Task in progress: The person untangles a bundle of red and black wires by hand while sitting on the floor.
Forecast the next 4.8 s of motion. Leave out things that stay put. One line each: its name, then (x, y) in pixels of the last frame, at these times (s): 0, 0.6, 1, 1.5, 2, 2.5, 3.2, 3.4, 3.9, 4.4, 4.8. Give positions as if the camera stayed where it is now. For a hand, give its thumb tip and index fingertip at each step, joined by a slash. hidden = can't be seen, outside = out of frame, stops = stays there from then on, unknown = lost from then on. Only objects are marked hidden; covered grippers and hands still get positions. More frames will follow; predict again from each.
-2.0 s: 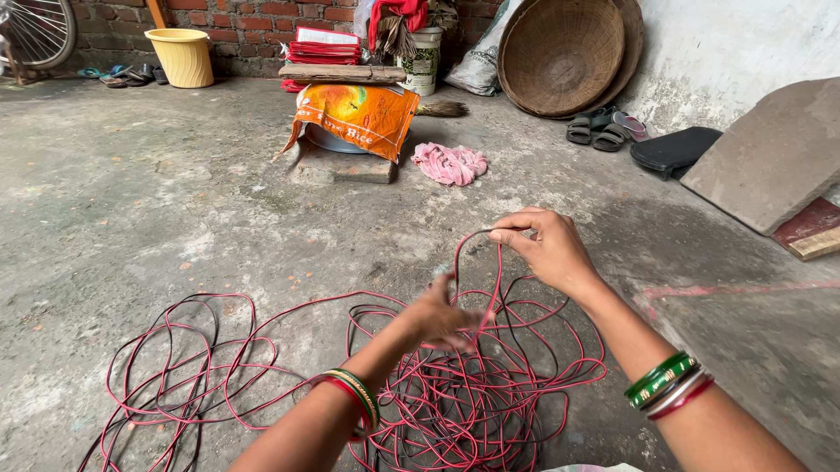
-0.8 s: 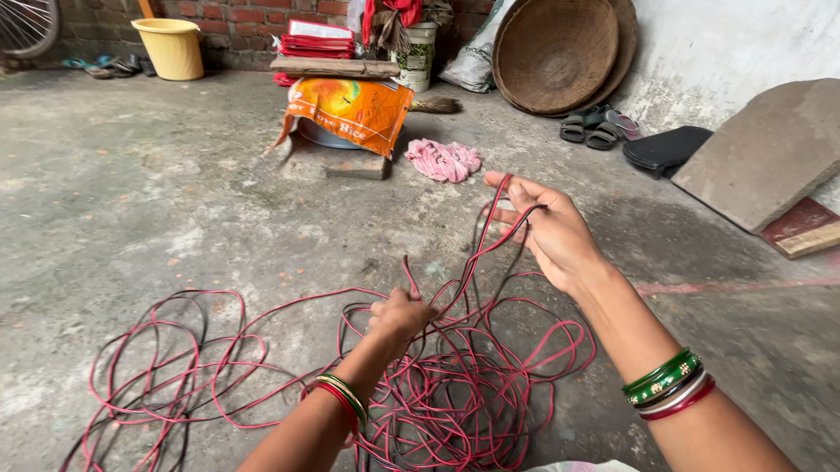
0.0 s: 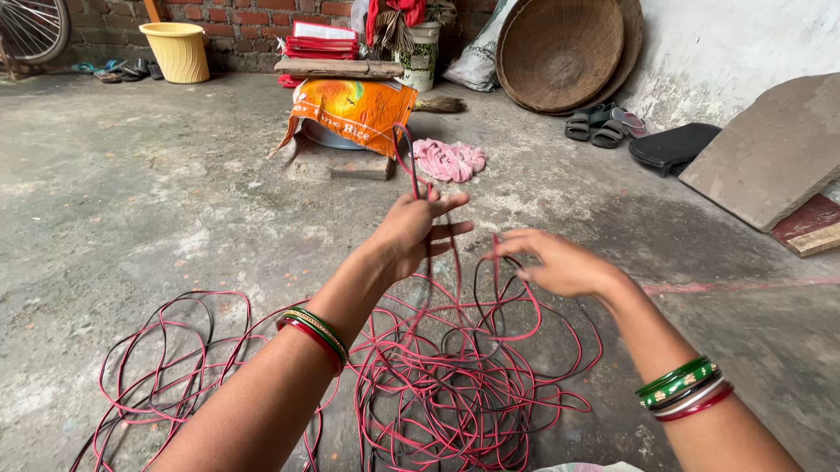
tangled red and black wire: (440, 374) (442, 377) (445, 383) (447, 378) (444, 388) (441, 371) (449, 383) (445, 380) (448, 376) (450, 392) (454, 399)
left hand: (444, 201)/(435, 198) (426, 230)/(414, 218) (476, 350)/(443, 302) (473, 268)/(465, 292) (481, 205)/(493, 220) (382, 268)/(344, 254) (463, 282)/(465, 306) (442, 219)/(454, 234) (345, 198)/(371, 198) (479, 285)/(471, 278) (452, 270)/(447, 258)
right hand: (516, 279)/(488, 256) (513, 212)/(514, 249) (536, 186)/(516, 204) (523, 216)/(544, 247) (432, 305)/(450, 318) (557, 237)/(571, 225) (541, 200)/(525, 201) (529, 229)/(516, 246) (614, 239)/(600, 256) (475, 285)/(472, 272) (450, 282)/(443, 287)

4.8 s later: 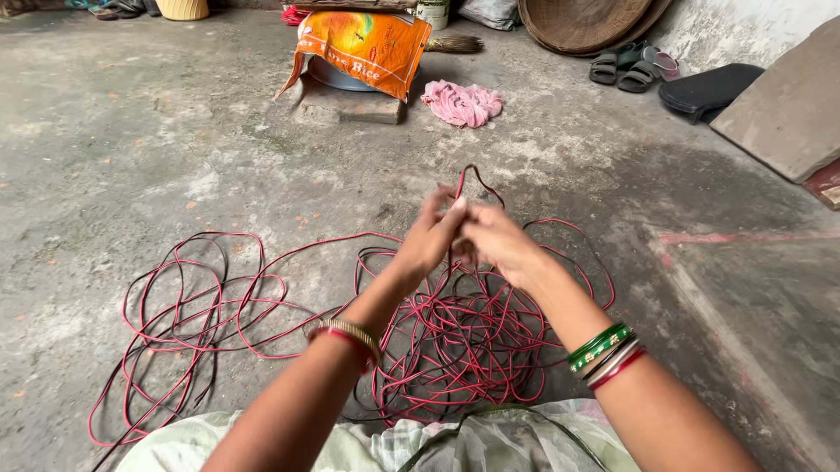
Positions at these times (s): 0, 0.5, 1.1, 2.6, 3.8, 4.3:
tangled red and black wire: (457, 334) (457, 338) (459, 321) (446, 328) (450, 296) (446, 295)
left hand: (458, 210)/(453, 199) (464, 266)/(473, 264) (433, 254)/(437, 260) (401, 178)/(360, 198) (476, 128)/(487, 153) (377, 185)/(371, 201)
right hand: (455, 221)/(449, 227) (464, 248)/(471, 224) (509, 190)/(499, 193) (497, 263)/(508, 240) (488, 194)/(495, 132) (553, 155)/(552, 139)

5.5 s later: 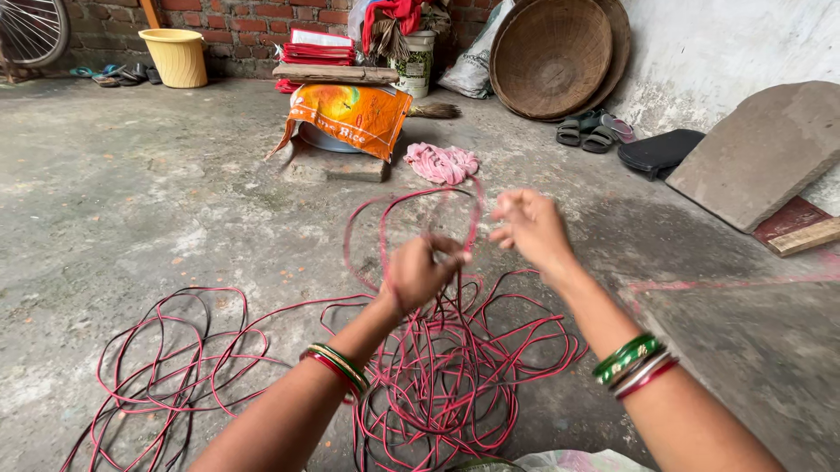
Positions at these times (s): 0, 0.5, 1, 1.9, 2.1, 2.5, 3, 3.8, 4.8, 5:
left hand: (471, 257)/(461, 258) (413, 204)/(403, 207) (469, 335)/(425, 306) (471, 275)/(464, 303) (449, 258)/(455, 284) (417, 259)/(436, 276) (434, 290)/(429, 299) (470, 291)/(462, 306) (440, 260)/(446, 272) (420, 261)/(429, 273)
right hand: (505, 209)/(497, 203) (473, 301)/(477, 308) (493, 209)/(484, 218) (505, 219)/(502, 216) (505, 230)/(513, 217) (461, 303)/(470, 297) (513, 233)/(508, 233) (477, 280)/(474, 282) (512, 228)/(507, 235) (542, 199)/(535, 213)

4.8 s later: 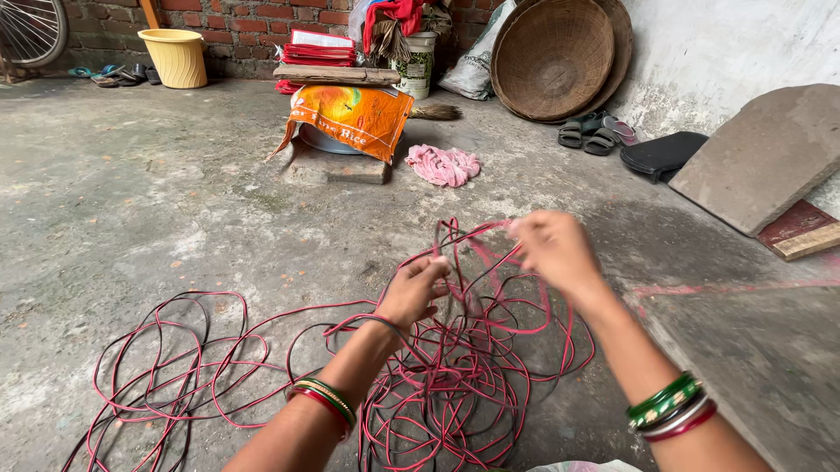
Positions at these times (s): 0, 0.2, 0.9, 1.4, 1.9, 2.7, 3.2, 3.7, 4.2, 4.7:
tangled red and black wire: (446, 364) (444, 362) (441, 368) (444, 369) (446, 373) (444, 395) (441, 373) (422, 391) (436, 349) (435, 355)
left hand: (441, 264)/(446, 276) (420, 265)/(429, 277) (450, 314)/(411, 326) (432, 281)/(429, 290) (440, 239)/(454, 248) (428, 266)/(446, 270) (424, 340)/(418, 313) (394, 316)/(381, 307) (440, 332)/(394, 277) (384, 309)/(390, 307)
right hand: (515, 233)/(510, 239) (545, 204)/(538, 217) (486, 222)/(473, 229) (516, 254)/(511, 244) (491, 279)/(481, 266) (451, 335)/(454, 335) (492, 294)/(485, 298) (438, 417)/(433, 405) (458, 236)/(466, 245) (492, 258)/(494, 259)

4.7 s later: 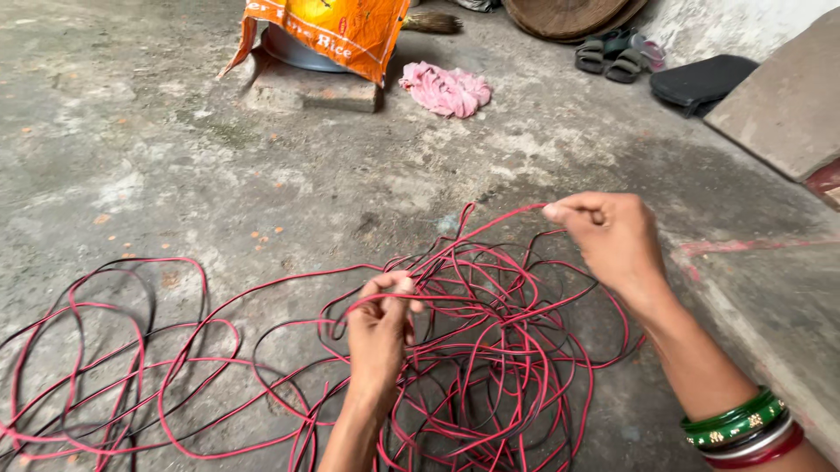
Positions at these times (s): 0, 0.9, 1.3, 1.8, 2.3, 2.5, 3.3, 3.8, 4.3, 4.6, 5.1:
tangled red and black wire: (472, 341) (470, 364) (474, 354) (479, 361) (472, 354) (471, 358) (479, 362) (473, 373) (461, 378) (461, 374) (446, 378)
left hand: (400, 280)/(406, 275) (438, 308)/(421, 325) (417, 302)/(412, 321) (472, 313)/(464, 283) (341, 287)/(366, 314) (369, 289)/(403, 297) (452, 328)/(456, 325) (438, 313)/(423, 282) (423, 313)/(434, 331) (424, 327)/(414, 317) (436, 302)/(443, 295)
right hand: (553, 211)/(553, 212) (459, 342)/(460, 311) (497, 250)/(512, 261) (458, 269)/(479, 309) (594, 206)/(580, 214) (523, 266)/(542, 209) (477, 245)/(479, 253) (468, 316)/(456, 296) (446, 336)/(447, 329) (449, 288)/(455, 308) (455, 316)/(455, 307)

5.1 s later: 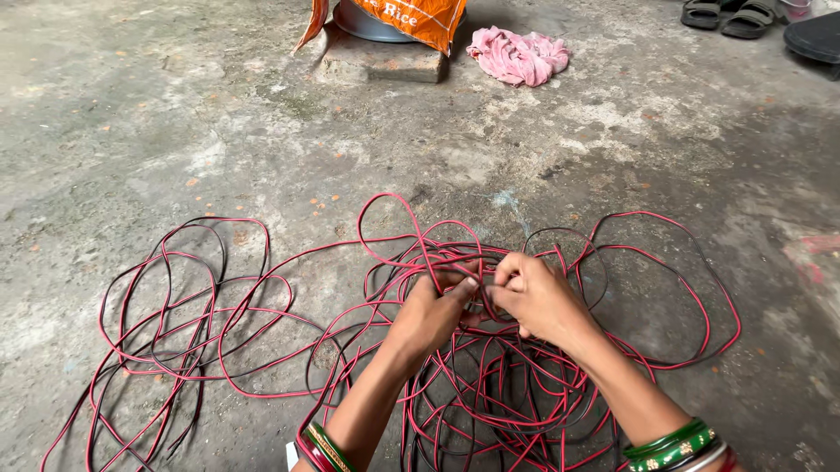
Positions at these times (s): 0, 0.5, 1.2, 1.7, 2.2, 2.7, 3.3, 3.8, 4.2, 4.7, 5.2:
tangled red and black wire: (479, 354) (494, 344) (474, 356) (478, 352) (494, 340) (495, 346) (499, 334) (501, 338) (505, 341) (496, 344) (491, 349)
left hand: (472, 279)/(482, 273) (473, 268)/(467, 273) (468, 285)/(461, 305) (483, 325)/(463, 313) (484, 249)/(476, 254) (527, 324)/(500, 269) (555, 203)/(511, 194) (534, 257)/(512, 244) (552, 279)/(528, 243) (533, 304)/(519, 267) (555, 254)/(522, 235)
right hand: (493, 294)/(495, 286) (539, 254)/(537, 272) (502, 299)/(514, 280) (512, 332)/(524, 315) (554, 250)/(538, 253) (558, 268)/(548, 265) (536, 296)/(540, 262) (544, 298)/(553, 258) (577, 251)/(561, 250) (557, 266)/(548, 273) (537, 281)/(532, 271)

